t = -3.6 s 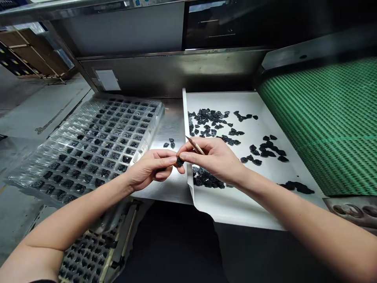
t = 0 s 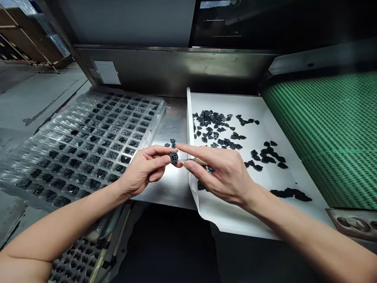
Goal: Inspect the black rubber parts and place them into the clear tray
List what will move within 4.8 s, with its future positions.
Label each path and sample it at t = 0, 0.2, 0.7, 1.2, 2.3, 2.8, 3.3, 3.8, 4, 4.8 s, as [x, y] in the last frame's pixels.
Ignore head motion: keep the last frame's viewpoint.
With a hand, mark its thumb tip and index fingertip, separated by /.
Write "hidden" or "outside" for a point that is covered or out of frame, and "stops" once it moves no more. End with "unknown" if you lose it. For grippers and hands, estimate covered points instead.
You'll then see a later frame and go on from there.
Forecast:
small metal trimming knife: [197, 163] [199, 164] [198, 164] [198, 165] [200, 161] [204, 156] [196, 163] [197, 161] [196, 162] [202, 156]
left hand: [173, 156]/[175, 151] [173, 157]/[175, 151] [173, 158]/[174, 152] [172, 158]/[175, 153] [174, 159]/[177, 156] [170, 156]/[175, 155] [70, 127]/[69, 128] [66, 146]/[54, 146] unknown
right hand: [185, 162]/[179, 147] [185, 162]/[178, 146] [185, 164]/[178, 148] [184, 165]/[177, 149] [186, 162]/[181, 147] [191, 159]/[186, 147] [189, 165]/[180, 154] [190, 166]/[182, 155] [189, 167]/[181, 156] [192, 154]/[185, 151]

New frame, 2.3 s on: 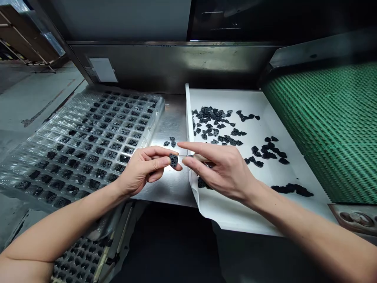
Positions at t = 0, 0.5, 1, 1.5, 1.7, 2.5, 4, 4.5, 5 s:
black rubber part: hidden hidden hidden hidden hidden [185, 152] [179, 159] [171, 154] [172, 160]
left hand: [172, 158]/[176, 154] [168, 155]/[173, 154] [66, 127]/[64, 129] [63, 147]/[51, 147] unknown
right hand: [184, 160]/[179, 145] [190, 157]/[184, 145] [188, 163]/[178, 153] [189, 165]/[181, 153] [188, 165]/[180, 154] [191, 152]/[184, 149] [184, 162]/[188, 170] [191, 157]/[187, 159] [184, 164]/[177, 145]

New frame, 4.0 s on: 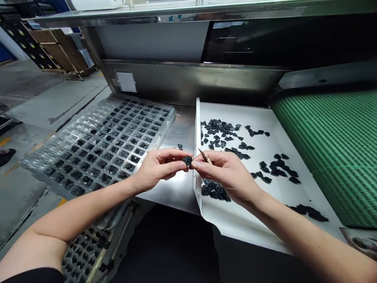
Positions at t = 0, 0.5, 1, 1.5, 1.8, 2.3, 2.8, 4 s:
small metal trimming knife: [204, 156] [202, 160] [203, 166] [203, 168] stops
black rubber part: [187, 161] [180, 156] [181, 161] [181, 162] [181, 164] stops
left hand: [188, 165]/[191, 155] [180, 157]/[185, 151] [180, 161]/[185, 156] [181, 161]/[185, 162] [180, 162]/[186, 162] [180, 161]/[186, 163] [179, 162]/[187, 161] [179, 163]/[184, 164]
right hand: [192, 163]/[194, 172] [198, 159]/[194, 162] [192, 166]/[187, 148] [191, 168]/[183, 153] [192, 168]/[183, 154] [192, 167]/[184, 154] [193, 167]/[184, 154] [192, 169]/[182, 157]

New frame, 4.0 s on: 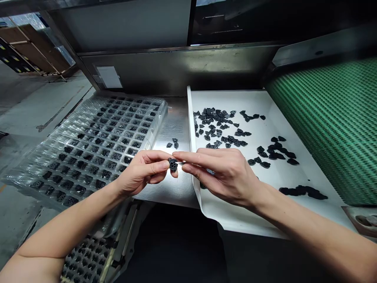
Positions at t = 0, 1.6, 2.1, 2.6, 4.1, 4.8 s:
small metal trimming knife: [199, 167] hidden hidden hidden [205, 149] [198, 153]
black rubber part: [173, 165] hidden [32, 181] hidden hidden hidden
black rubber part: hidden hidden hidden [43, 157] [186, 159] [176, 156]
left hand: [171, 162]/[178, 162] [85, 131]/[89, 125] [35, 180]/[28, 180] [8, 122]/[60, 128] [186, 161]/[189, 147] [174, 157]/[175, 149]

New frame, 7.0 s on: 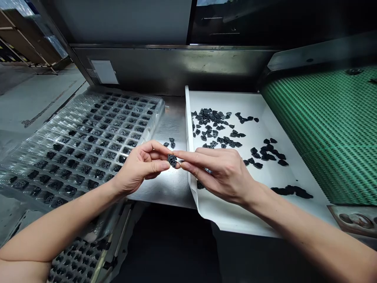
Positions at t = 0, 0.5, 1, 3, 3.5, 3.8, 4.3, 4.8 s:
small metal trimming knife: [199, 167] [189, 162] [264, 151] hidden hidden hidden hidden hidden
black rubber part: [172, 160] [173, 170] [164, 161] hidden [24, 178] hidden hidden hidden
left hand: [171, 165]/[169, 155] [175, 173]/[171, 163] [171, 157]/[167, 155] [42, 150]/[46, 144] [18, 176]/[17, 175] outside unknown
right hand: [184, 164]/[174, 152] [177, 171]/[174, 149] [260, 150]/[245, 136] unknown

